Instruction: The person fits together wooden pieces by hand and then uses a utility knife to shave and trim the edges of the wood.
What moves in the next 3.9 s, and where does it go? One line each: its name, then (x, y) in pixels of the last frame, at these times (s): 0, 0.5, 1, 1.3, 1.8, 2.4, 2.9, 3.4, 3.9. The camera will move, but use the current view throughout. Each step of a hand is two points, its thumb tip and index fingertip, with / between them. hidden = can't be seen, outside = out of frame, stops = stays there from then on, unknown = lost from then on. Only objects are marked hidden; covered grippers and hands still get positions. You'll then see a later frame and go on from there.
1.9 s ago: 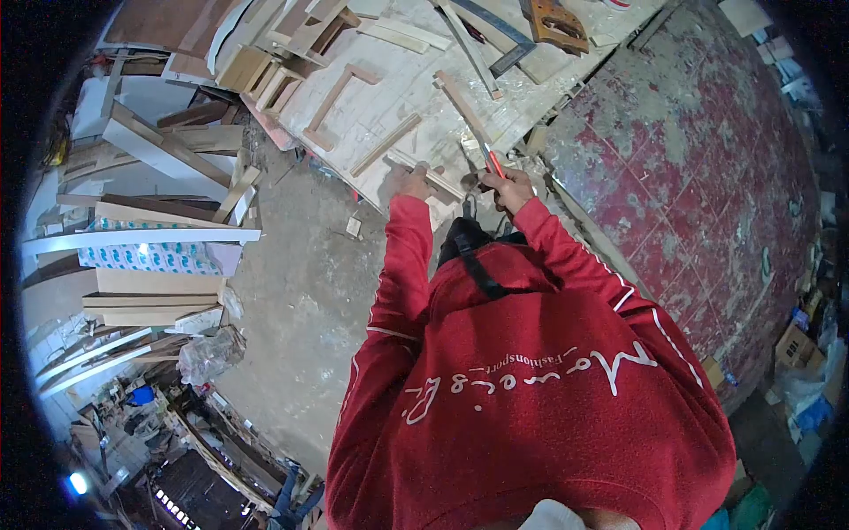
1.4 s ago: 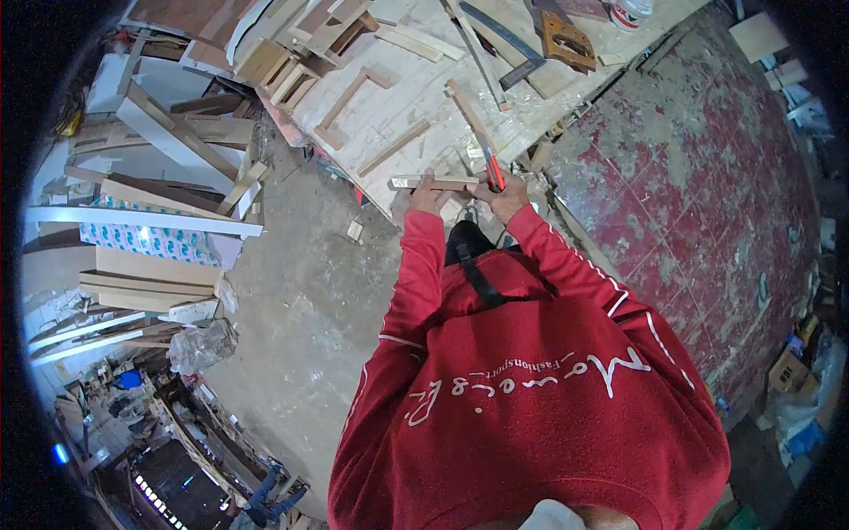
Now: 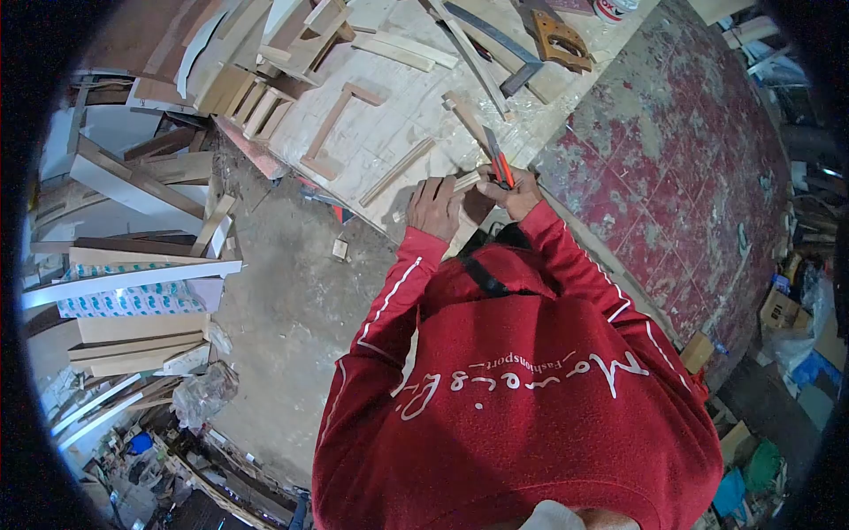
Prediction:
orange utility knife: (501, 163) (495, 167) (494, 183) (513, 158) (499, 134) (515, 155) (518, 163) stops
pale wooden strip: (454, 187) (438, 197) (439, 202) (442, 196) (426, 172) (431, 163) stops
brown wooden piece with end blocks: (471, 123) (471, 123) (471, 123) (471, 123) (478, 122) (483, 142) (485, 148) stops
left hand: (456, 195)/(453, 178) (458, 195)/(456, 183) (451, 198)/(449, 183) (453, 195)/(449, 181) (440, 167)/(424, 151) (443, 157)/(432, 137) (443, 161)/(434, 139) (445, 158)/(432, 142) (450, 155)/(433, 145)
right hand: (480, 187)/(481, 172) (479, 188)/(480, 176) (492, 195)/(500, 193) (503, 172)/(513, 166) (496, 150)/(505, 140) (513, 168)/(519, 156) (515, 173)/(518, 161) stops

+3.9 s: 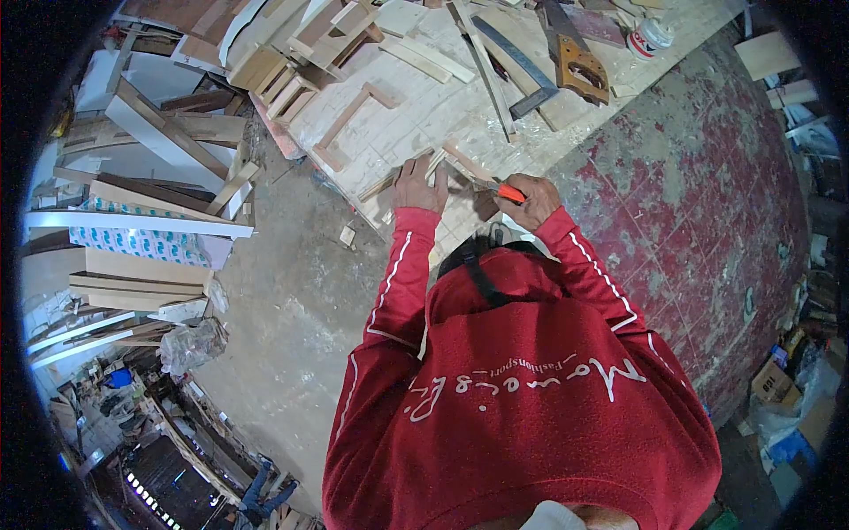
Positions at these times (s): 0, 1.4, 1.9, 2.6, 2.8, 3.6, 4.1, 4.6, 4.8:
orange utility knife: (505, 191) (491, 154) (474, 186) (469, 185) (472, 186) (465, 189) (461, 188) (464, 192) (474, 200)
pale wooden strip: (423, 176) (425, 204) stops
brown wooden piece with end blocks: (478, 170) (478, 144) (480, 151) stops
left hand: (442, 168)/(429, 156) (447, 189)/(439, 183) (443, 193)/(435, 185) (448, 194)/(434, 186) (449, 195)/(432, 183) (443, 195)/(435, 187) stops
right hand: (501, 201)/(505, 189) (492, 168)/(504, 157) (476, 194)/(483, 188) (470, 195)/(481, 189) (471, 194)/(482, 190) (466, 202)/(479, 191) (465, 202)/(477, 193) (466, 207)/(478, 201) (475, 212)/(488, 207)

